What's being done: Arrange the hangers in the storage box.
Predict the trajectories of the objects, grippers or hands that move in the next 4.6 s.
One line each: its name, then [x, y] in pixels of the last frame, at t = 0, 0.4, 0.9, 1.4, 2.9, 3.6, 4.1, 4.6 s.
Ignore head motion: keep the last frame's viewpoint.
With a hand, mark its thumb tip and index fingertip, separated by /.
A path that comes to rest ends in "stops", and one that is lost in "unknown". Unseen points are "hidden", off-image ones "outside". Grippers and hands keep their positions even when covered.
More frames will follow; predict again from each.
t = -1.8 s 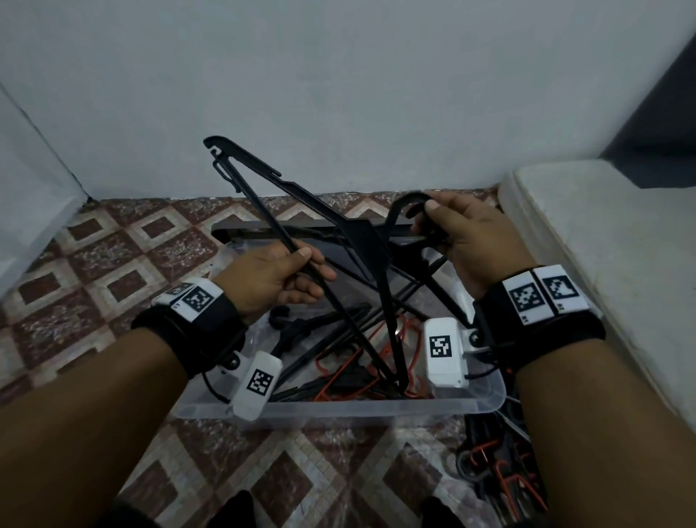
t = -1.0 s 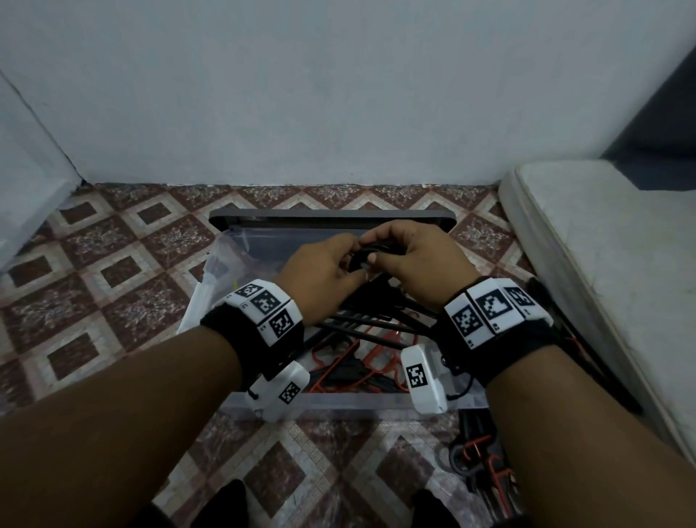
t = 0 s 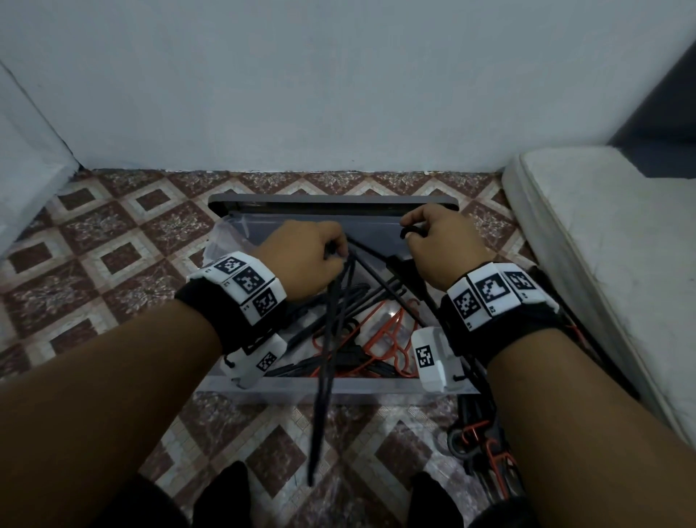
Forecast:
black plastic hanger: [332, 321] [374, 309] [375, 265] [340, 197] hidden [293, 313] stops
black plastic hanger: [407, 279] [391, 309] [385, 257] [344, 200] hidden [295, 316] stops
black plastic hanger: [364, 303] [364, 303] [364, 303] [364, 303] [364, 303] [353, 262] [307, 236] hidden
red plastic hanger: hidden hidden hidden [381, 328] [381, 328] [381, 328] [370, 289] [312, 252]
left hand: [338, 255]/[346, 250] [379, 260]/[372, 257] [345, 276]/[342, 246] [299, 212]/[304, 202] unknown
right hand: [410, 226]/[402, 220] [365, 280]/[354, 254] [399, 210]/[373, 184] [415, 184]/[415, 189] [366, 271]/[375, 277] [420, 241]/[419, 254] [394, 207]/[394, 222] [447, 174]/[432, 190]

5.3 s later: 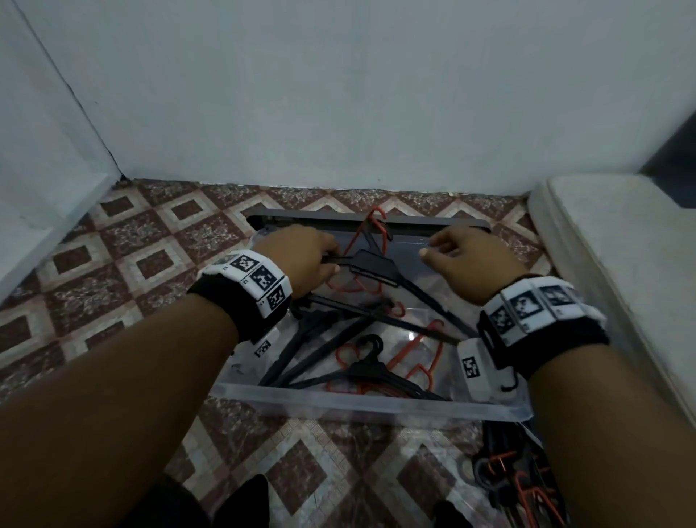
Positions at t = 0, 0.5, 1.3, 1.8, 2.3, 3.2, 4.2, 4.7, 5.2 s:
black plastic hanger: [370, 278] [365, 296] [385, 258] [430, 266] [437, 263] [420, 277] [428, 300] [451, 266] [460, 263]
black plastic hanger: [369, 373] [369, 373] [369, 373] [369, 373] [376, 378] [367, 309] [417, 310] [452, 268] [463, 265]
red plastic hanger: [364, 256] [408, 299] [430, 335] stops
left hand: [339, 263]/[335, 257] [343, 271]/[350, 262] [342, 260]/[349, 256] [334, 256]/[320, 261] [366, 347]/[366, 336] [379, 260]/[385, 255] [401, 279]/[401, 278] [373, 342]/[369, 331] [377, 338]/[373, 335]
right hand: [419, 249]/[428, 250] [420, 231]/[418, 235] [413, 217]/[411, 236] [441, 222]/[435, 224] [448, 220]/[441, 221] [440, 228]/[422, 227] [437, 247]/[422, 238] [458, 223]/[448, 219] [467, 220]/[460, 217]

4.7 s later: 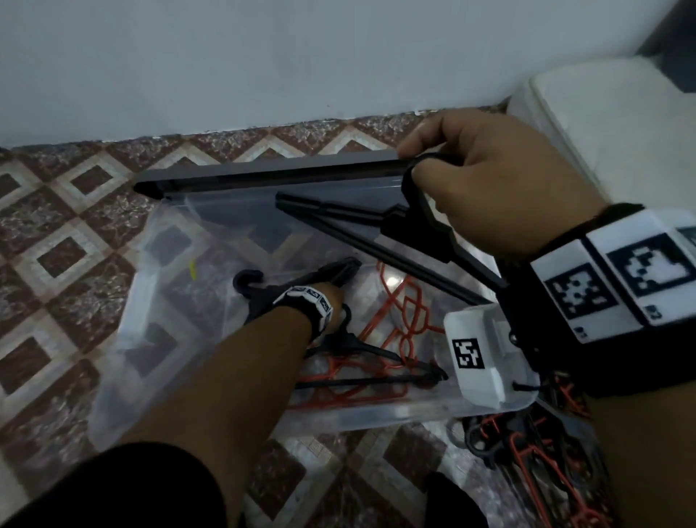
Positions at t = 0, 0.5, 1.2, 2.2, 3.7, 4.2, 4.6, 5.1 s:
black plastic hanger: [411, 237] [425, 229] [399, 286] [287, 250] [274, 309] [281, 315] stops
black plastic hanger: [413, 242] [432, 234] [425, 357] [270, 284] [271, 312] hidden hidden hidden
black plastic hanger: [343, 354] [340, 363] [318, 407] [272, 254] [270, 308] hidden hidden hidden
red plastic hanger: [409, 303] [409, 303] [409, 303] [409, 303] [401, 313] [379, 247] [332, 252] [314, 257]
left hand: [337, 319]/[333, 304] [338, 319]/[334, 314] [311, 242]/[305, 264] [218, 267]/[211, 268] [233, 319]/[221, 323] [298, 311]/[275, 297] [283, 293]/[274, 319] [304, 237]/[314, 286]
right hand: [417, 161]/[401, 154] [431, 152]/[420, 148] [358, 240]/[351, 212] [422, 172]/[425, 172] [408, 303]/[413, 290] [406, 256]/[393, 252] [407, 227]/[396, 200] [320, 256]/[315, 234]

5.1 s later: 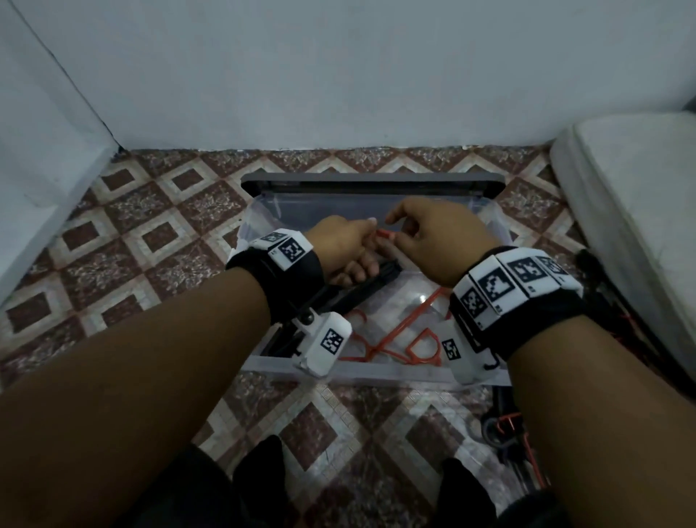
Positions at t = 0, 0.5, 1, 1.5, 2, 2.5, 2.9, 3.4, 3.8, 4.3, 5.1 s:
red plastic hanger: [386, 234] [434, 234] [442, 236] [445, 235] [488, 220] [424, 262] [420, 258] [406, 284] [402, 263] [423, 325] [423, 336]
red plastic hanger: [353, 348] [353, 348] [353, 348] [365, 347] [393, 271] [419, 264] [417, 260] [404, 287] [401, 265] [422, 325] [423, 336]
left hand: [376, 224]/[379, 260] [353, 330]/[339, 321] [342, 342]/[359, 327] [351, 340]/[362, 329] [384, 265]/[383, 265] [404, 245]/[389, 238] [399, 257]/[387, 257] [385, 277]/[383, 276] [383, 263]/[380, 259] [409, 356]/[427, 347] [404, 331]/[396, 321]
right hand: [390, 235]/[386, 221] [447, 217]/[434, 200] [462, 204]/[456, 189] [471, 201]/[464, 185] [502, 182]/[492, 170] [420, 200]/[414, 201] [429, 216]/[417, 196] [439, 238]/[430, 221] [495, 197]/[488, 189] [517, 199]/[509, 196] [505, 203]/[498, 202]

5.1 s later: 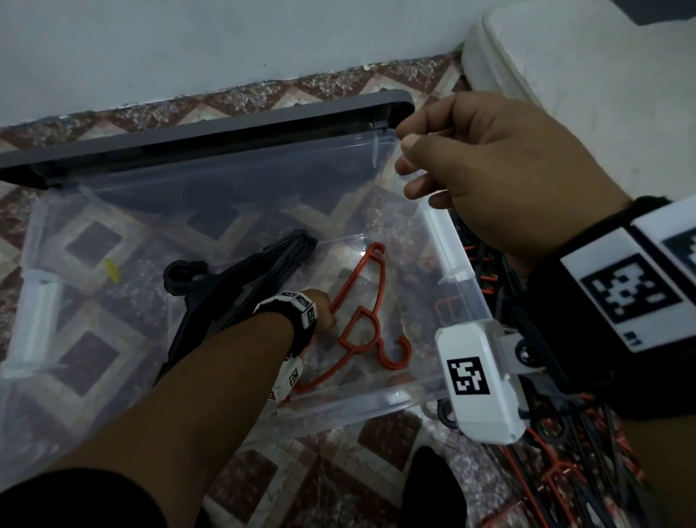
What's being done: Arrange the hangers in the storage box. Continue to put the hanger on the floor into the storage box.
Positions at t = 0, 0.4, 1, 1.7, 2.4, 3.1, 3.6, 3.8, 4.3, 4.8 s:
red plastic hanger: [353, 324] [362, 313] stops
tangled bunch of black and red hangers: hidden hidden [570, 371] [570, 371] [570, 371] [559, 371] [553, 367] [559, 362] [563, 376] [556, 376]
left hand: [332, 319]/[322, 306] [293, 344]/[284, 340] [507, 269]/[479, 271] [573, 423]/[570, 393] [523, 407]/[525, 355] [509, 390]/[500, 347] [493, 394]/[508, 352] [493, 391]/[510, 359] [507, 382]/[515, 363] [495, 407]/[508, 377]
right hand: [409, 136]/[398, 136] [414, 135]/[401, 136] outside [642, 514]/[679, 503] [659, 470]/outside [608, 433]/[651, 419] [624, 435]/[630, 419] [625, 408]/[624, 388] [654, 452]/[667, 441] [613, 456]/[645, 422]

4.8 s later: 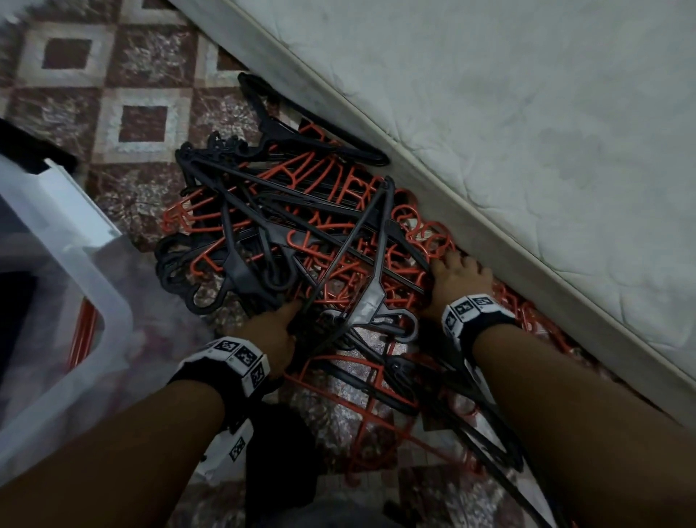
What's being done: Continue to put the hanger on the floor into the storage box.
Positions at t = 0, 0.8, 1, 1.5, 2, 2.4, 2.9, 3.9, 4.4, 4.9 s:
tangled bunch of black and red hangers: [350, 267] [351, 251] [349, 231] [348, 222] [330, 213] [356, 118] outside outside hidden hidden
left hand: [293, 333]/[300, 296] [297, 314]/[309, 297] [309, 300]/[317, 275] [321, 289]/[295, 255] [338, 291]/[330, 283] [332, 211]/[339, 185] outside [342, 146]/[308, 177] unknown
right hand: [419, 307]/[436, 262] [398, 284]/[420, 230] [399, 273]/[410, 219] [404, 240]/[401, 214] [355, 265]/[377, 246] [377, 173]/[408, 143] unknown

